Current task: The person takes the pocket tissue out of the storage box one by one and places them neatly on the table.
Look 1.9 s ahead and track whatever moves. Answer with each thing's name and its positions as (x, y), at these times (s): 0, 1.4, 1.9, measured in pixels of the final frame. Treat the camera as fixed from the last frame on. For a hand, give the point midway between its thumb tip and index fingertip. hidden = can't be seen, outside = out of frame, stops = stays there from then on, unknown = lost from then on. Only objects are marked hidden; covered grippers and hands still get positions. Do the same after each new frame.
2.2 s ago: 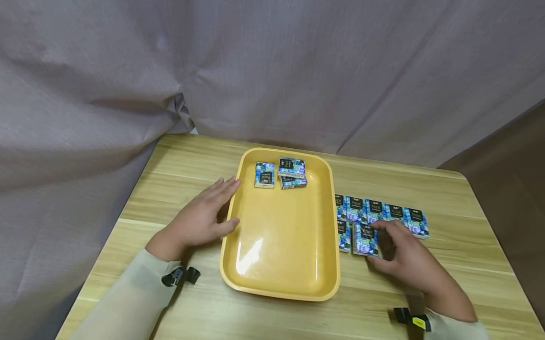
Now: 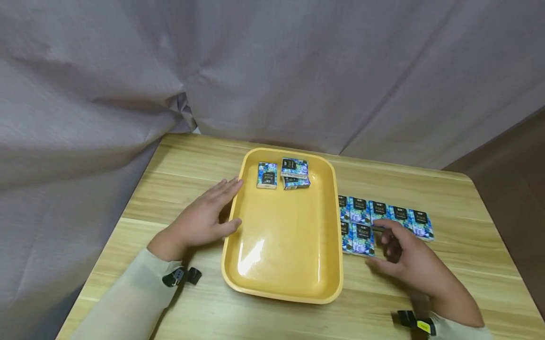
right hand: (376, 240) (345, 199) (325, 178)

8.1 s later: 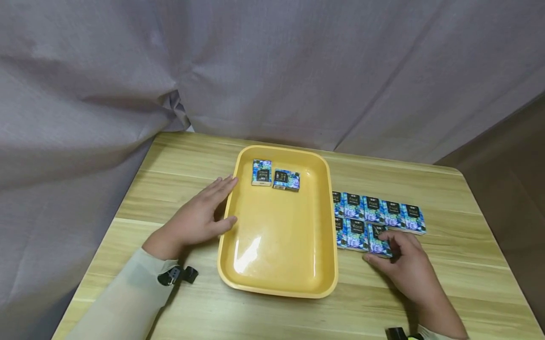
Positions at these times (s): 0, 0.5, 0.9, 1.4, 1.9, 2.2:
right hand: (379, 247) (381, 243) (386, 242) (373, 226) (350, 207) (334, 192)

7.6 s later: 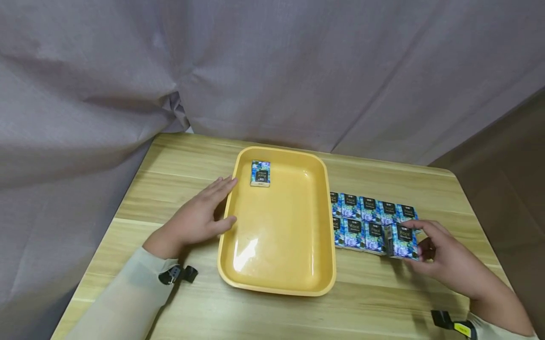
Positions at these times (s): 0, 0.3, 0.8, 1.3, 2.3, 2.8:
right hand: (410, 241) (412, 243) (405, 245) (402, 244) (400, 234) (375, 219)

